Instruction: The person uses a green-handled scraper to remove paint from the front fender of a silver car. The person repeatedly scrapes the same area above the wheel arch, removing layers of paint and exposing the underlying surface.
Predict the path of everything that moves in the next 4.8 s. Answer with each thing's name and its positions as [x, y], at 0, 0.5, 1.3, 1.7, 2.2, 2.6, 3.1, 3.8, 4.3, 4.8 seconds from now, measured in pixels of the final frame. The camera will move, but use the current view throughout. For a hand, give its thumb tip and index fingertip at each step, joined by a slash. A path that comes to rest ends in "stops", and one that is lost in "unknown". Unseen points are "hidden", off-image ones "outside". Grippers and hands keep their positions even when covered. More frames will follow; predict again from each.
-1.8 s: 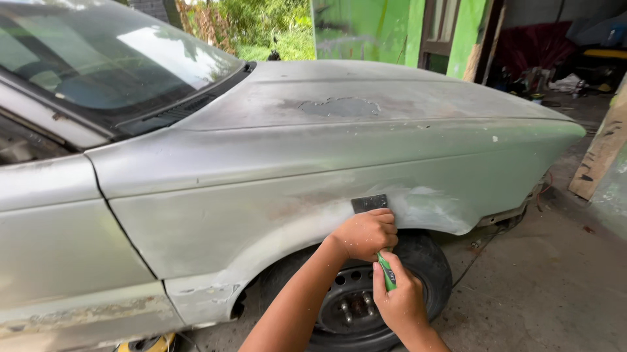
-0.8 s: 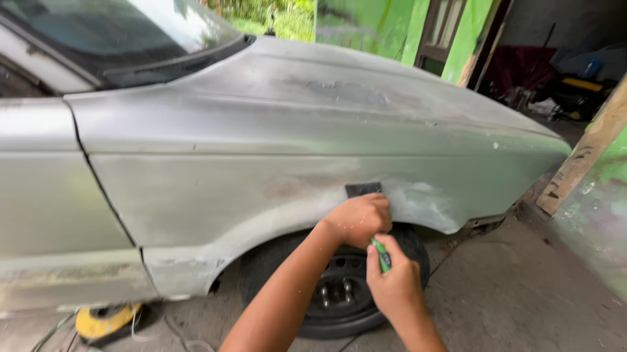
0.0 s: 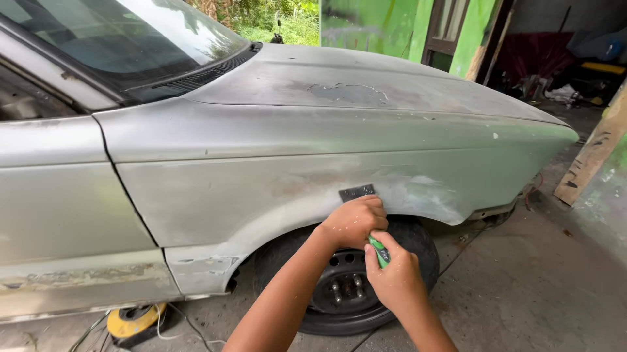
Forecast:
green-handled metal scraper: [368, 231] [367, 227] [388, 225] [420, 222] [403, 225] [401, 220] [396, 220] [391, 238] [426, 237] [439, 193]
left hand: [376, 235]/[370, 234] [381, 232]/[376, 231] [377, 239]/[378, 222] [367, 255]/[364, 242] [404, 256]/[405, 223] [400, 255]/[399, 221] [352, 224]/[351, 191] [335, 244]/[337, 211] stops
right hand: [370, 248]/[369, 237] [368, 246]/[367, 234] [397, 251]/[395, 233] [436, 238]/[441, 237] [409, 248]/[401, 229] [403, 238]/[398, 222] [399, 239]/[396, 223] [397, 252]/[394, 240] [444, 257]/[447, 245] [460, 189]/[487, 179]

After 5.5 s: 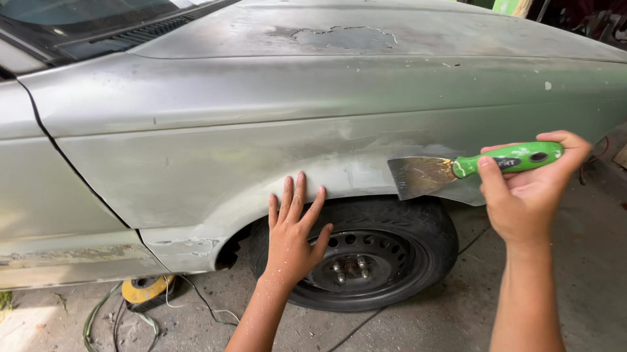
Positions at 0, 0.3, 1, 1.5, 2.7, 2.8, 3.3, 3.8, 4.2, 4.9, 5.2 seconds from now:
green-handled metal scraper: [460, 168] [450, 171] [457, 172] [461, 174] [438, 178] [467, 167] [449, 173] [435, 175] [451, 169] [438, 171] [428, 173]
left hand: [329, 224]/[325, 190] [328, 223]/[324, 190] [328, 224]/[325, 192] [328, 223]/[324, 191] [325, 222]/[323, 191] [322, 222]/[322, 191] [323, 223]/[322, 193] [324, 222]/[323, 191] [318, 221]/[319, 191] stops
right hand: [490, 154]/[539, 144] [479, 157]/[527, 147] [486, 160]/[537, 153] [488, 166]/[533, 160] [462, 174]/[506, 164] [497, 162]/[541, 159] [476, 168]/[522, 159] [461, 169]/[506, 161] [478, 161]/[526, 158] [460, 164]/[503, 162] [455, 164]/[498, 162]

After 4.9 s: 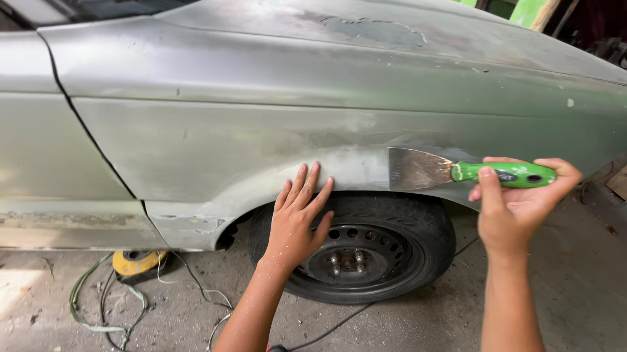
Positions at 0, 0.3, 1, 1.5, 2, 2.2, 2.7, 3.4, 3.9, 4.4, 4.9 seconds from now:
green-handled metal scraper: [459, 171] [449, 172] [424, 175] [440, 174] [450, 171] [447, 170] [439, 179] [461, 190] [428, 221] [418, 230] [413, 227]
left hand: [328, 211]/[333, 180] [327, 213]/[332, 182] [326, 210]/[330, 181] [325, 211]/[329, 181] [324, 210]/[328, 181] [322, 211]/[327, 181] [324, 213]/[326, 184] [350, 224]/[348, 192] [419, 233]/[399, 196] [402, 236]/[379, 192] [361, 213]/[356, 177]
right hand: [482, 166]/[528, 167] [478, 166]/[523, 167] [448, 172]/[493, 168] [468, 168]/[515, 167] [476, 164]/[522, 166] [473, 166]/[521, 163] [463, 177]/[505, 170] [487, 195]/[533, 200] [436, 256]/[436, 227] [413, 267]/[418, 240] [410, 259]/[409, 243]

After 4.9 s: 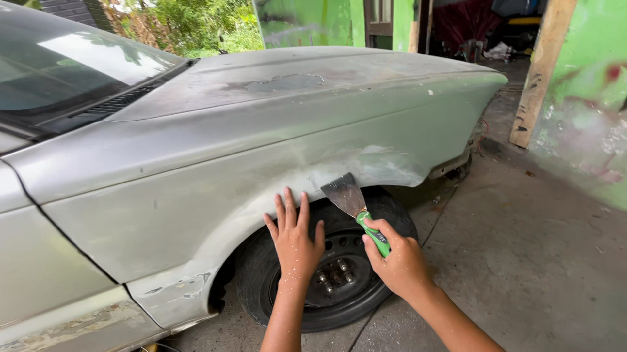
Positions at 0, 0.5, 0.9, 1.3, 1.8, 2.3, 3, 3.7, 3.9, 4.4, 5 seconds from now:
green-handled metal scraper: [361, 214] [362, 215] [358, 214] [361, 212] [359, 213] [354, 215] [349, 218] [345, 221] stops
left hand: [320, 221]/[305, 193] [319, 223]/[305, 194] [318, 221]/[303, 193] [318, 223]/[304, 194] [317, 222]/[304, 194] [315, 223]/[302, 195] [314, 225]/[301, 196] [311, 223]/[296, 196] [310, 223]/[295, 196] stops
right hand: [367, 239]/[363, 228] [368, 240]/[364, 229] [365, 235]/[362, 226] [371, 234]/[367, 227] [370, 234]/[366, 229] [365, 235]/[361, 229] [358, 238]/[355, 231] [355, 242]/[351, 235] stops

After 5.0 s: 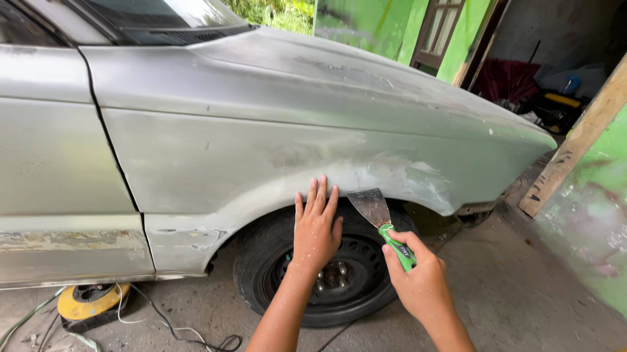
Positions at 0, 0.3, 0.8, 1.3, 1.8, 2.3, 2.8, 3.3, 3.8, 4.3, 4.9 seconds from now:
green-handled metal scraper: [384, 227] [383, 228] [394, 218] [403, 215] [412, 212] [408, 206] [409, 205] [411, 208] [417, 207] [416, 209] [410, 209]
left hand: [337, 217]/[336, 186] [337, 215]/[336, 186] [337, 216]/[335, 186] [336, 217]/[336, 188] [338, 218]/[338, 188] [337, 216]/[336, 186] [336, 218]/[338, 187] [340, 207]/[343, 174] [339, 198]/[350, 168] [333, 196]/[343, 164] [337, 198]/[347, 163]
right hand: [387, 247]/[384, 241] [386, 250]/[384, 243] [398, 239]/[394, 233] [409, 238]/[405, 231] [420, 229]/[418, 225] [416, 228]/[416, 222] [419, 227]/[418, 222] [424, 230]/[420, 223] [433, 230]/[427, 223] [431, 232]/[426, 226] [424, 234]/[422, 227]

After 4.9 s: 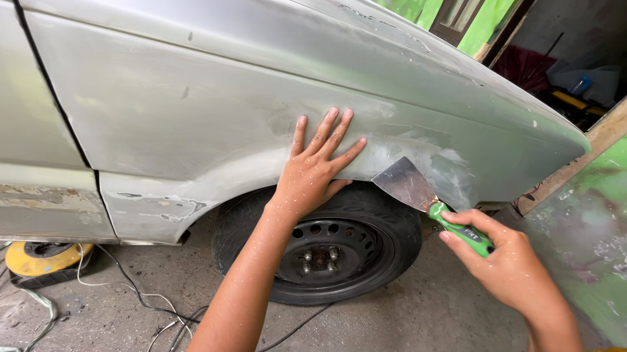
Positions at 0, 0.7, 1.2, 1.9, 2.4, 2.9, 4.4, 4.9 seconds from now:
right hand: [448, 238]/[445, 229] [442, 242]/[436, 231] [442, 240]/[437, 233] [441, 246]/[435, 238] [453, 238]/[449, 229] [445, 241]/[439, 228] stops

